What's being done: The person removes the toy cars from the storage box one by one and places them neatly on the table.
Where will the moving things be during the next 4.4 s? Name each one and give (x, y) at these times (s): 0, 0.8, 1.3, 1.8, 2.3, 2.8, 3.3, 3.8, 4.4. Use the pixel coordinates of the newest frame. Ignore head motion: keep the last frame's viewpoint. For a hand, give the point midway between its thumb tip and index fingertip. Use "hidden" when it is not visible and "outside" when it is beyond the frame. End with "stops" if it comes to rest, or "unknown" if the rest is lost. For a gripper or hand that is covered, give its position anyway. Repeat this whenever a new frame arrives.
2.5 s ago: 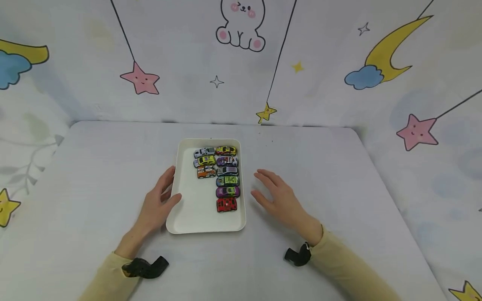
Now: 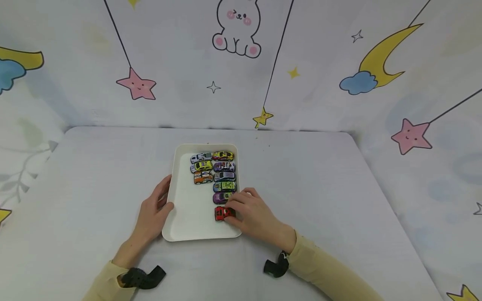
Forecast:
red toy car: (224, 214) (234, 194) (250, 178) (261, 170) (264, 168) (265, 165) stops
right hand: (227, 216) (236, 196) (251, 179) (263, 171) (267, 168) (268, 165) (269, 161) (270, 161) (279, 159)

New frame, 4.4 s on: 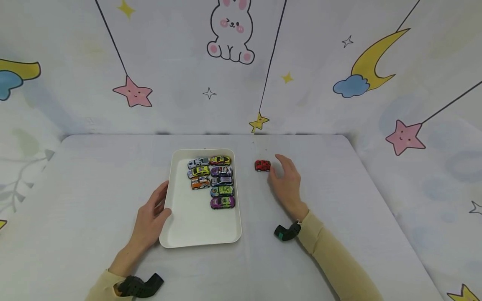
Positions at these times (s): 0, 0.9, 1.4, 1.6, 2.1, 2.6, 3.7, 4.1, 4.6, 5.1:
purple and green toy car: (223, 202) (223, 202) (223, 202) (222, 203) (221, 205) (219, 210) (215, 211) (214, 206) (220, 199) (231, 192)
right hand: (276, 162) (240, 188) (228, 201) (222, 205) (221, 208) (219, 214) (217, 213) (217, 210) (224, 204) (234, 194)

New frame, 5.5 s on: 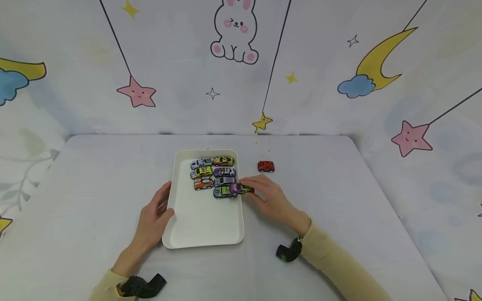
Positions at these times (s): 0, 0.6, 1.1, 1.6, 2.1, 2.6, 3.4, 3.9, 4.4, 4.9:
purple and green toy car: (242, 188) (255, 181) (262, 180) (264, 180) (265, 178) (267, 177) stops
right hand: (244, 189) (258, 182) (265, 180) (267, 180) (270, 179) (274, 177) (275, 175) (275, 175) (276, 175) (250, 186)

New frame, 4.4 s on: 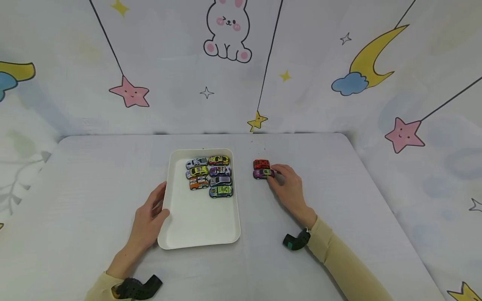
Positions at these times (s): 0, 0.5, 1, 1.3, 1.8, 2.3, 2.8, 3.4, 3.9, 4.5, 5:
right hand: (272, 173) (245, 185) (223, 191) (220, 193) stops

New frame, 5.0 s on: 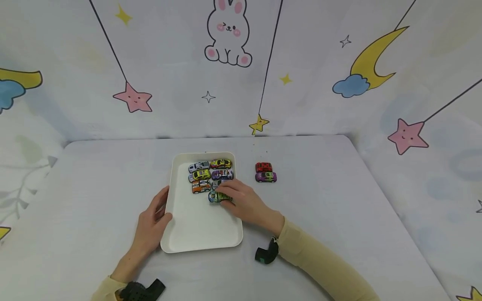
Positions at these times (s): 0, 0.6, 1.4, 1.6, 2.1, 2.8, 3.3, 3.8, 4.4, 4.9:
lime green and blue toy car: (220, 196) (232, 190) (255, 187) (259, 187) (265, 186) stops
right hand: (219, 198) (233, 192) (256, 187) (261, 187) (267, 186) (268, 186) (268, 186) (270, 185) (269, 184) (237, 194)

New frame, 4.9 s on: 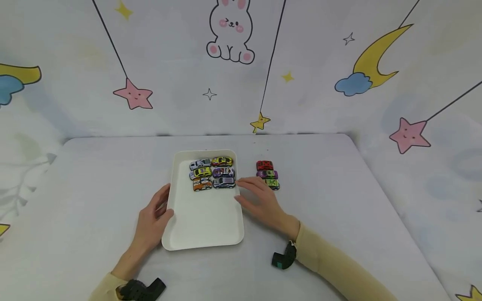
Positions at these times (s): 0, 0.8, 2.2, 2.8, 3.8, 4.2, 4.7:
silver toy car: (224, 182) (222, 183) (221, 187) (220, 185) (251, 180) (257, 176) (267, 167)
right hand: (238, 192) (219, 183) (218, 187) (217, 186) (247, 179) (253, 176) (266, 167)

